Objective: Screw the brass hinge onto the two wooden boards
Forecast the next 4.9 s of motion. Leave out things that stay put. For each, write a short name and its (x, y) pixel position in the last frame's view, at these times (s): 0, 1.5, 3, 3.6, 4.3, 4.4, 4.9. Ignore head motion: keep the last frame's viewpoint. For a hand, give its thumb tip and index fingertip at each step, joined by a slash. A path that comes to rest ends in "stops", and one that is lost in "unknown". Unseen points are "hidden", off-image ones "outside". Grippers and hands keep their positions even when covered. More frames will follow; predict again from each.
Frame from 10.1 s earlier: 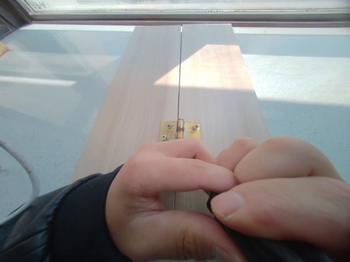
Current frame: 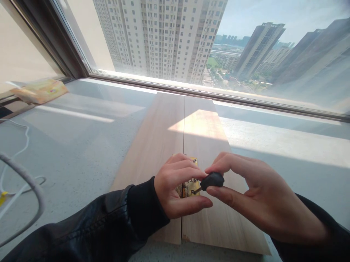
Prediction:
left hand: (217, 210)/(210, 182) (213, 199)/(215, 188) (217, 199)/(205, 181) (209, 192)/(208, 178) (215, 195)/(209, 180) (214, 193)/(209, 181) (213, 192)/(207, 181)
right hand: (206, 183)/(212, 181) (211, 193)/(198, 179) (204, 186)/(215, 185) (212, 198)/(207, 180) (218, 180)/(210, 172) (218, 181)/(212, 173) (207, 187)/(200, 176)

